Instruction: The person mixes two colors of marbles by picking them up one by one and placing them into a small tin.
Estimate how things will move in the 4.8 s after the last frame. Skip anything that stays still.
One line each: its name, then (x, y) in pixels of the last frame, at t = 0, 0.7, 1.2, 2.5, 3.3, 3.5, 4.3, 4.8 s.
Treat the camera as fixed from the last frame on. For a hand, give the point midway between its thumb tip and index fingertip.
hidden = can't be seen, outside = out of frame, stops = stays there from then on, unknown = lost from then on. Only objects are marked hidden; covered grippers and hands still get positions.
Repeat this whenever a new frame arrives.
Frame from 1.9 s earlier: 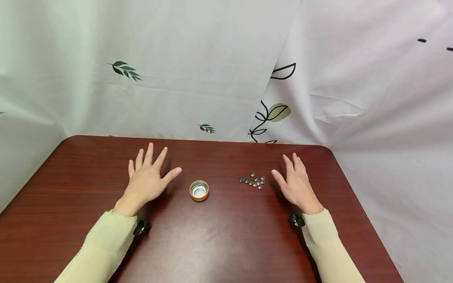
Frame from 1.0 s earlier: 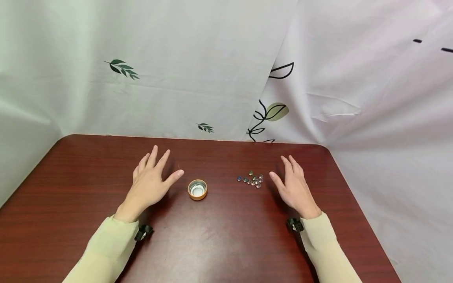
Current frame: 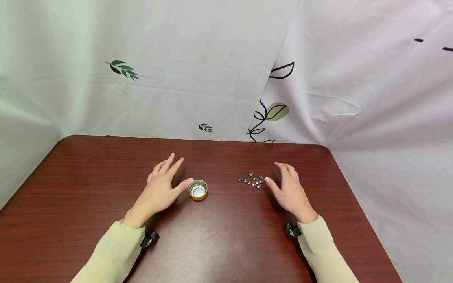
left hand: (183, 170) (189, 176) (191, 181) (198, 190) stops
right hand: (269, 172) (263, 177) (259, 184) (258, 188) stops

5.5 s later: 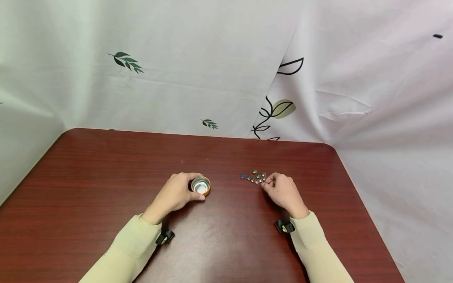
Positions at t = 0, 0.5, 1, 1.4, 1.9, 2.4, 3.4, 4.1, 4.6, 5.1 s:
small shiny silver marble: (263, 183) (262, 182) (260, 181) (254, 179) (246, 178) (238, 179) (222, 182) (212, 183) (208, 184) (206, 185)
right hand: (263, 186) (263, 184) (259, 182) (253, 182) (245, 181) (236, 181) (219, 183) (209, 185) (204, 187) (201, 188)

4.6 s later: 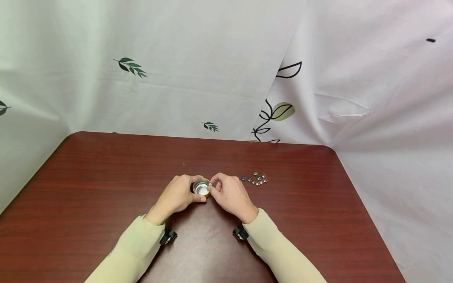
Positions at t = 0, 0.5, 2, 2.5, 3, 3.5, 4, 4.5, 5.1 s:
right hand: (206, 188) (203, 189) (201, 190) (202, 190) (204, 189) (208, 187) (214, 186) (221, 187) (231, 186)

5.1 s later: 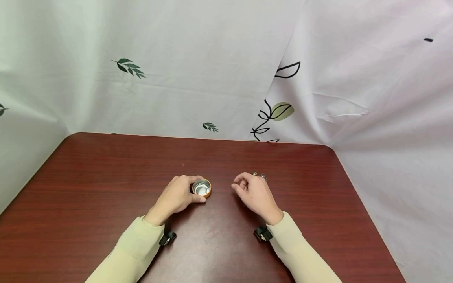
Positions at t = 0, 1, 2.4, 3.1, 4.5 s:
right hand: (230, 186) (241, 185) (255, 182) (263, 180) (263, 180)

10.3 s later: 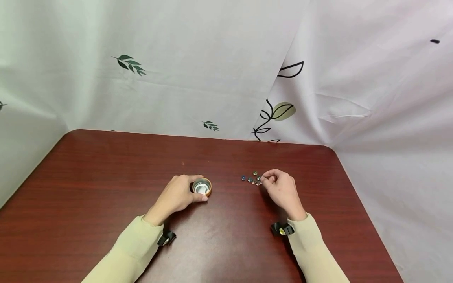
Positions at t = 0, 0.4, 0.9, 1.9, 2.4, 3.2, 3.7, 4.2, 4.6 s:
small shiny silver marble: (262, 178) (259, 178) (255, 178) (238, 179) (231, 179) (219, 181) (214, 181) (210, 183) (206, 185)
right hand: (261, 179) (257, 179) (253, 180) (236, 180) (228, 182) (216, 182) (211, 183) (207, 185) (203, 187)

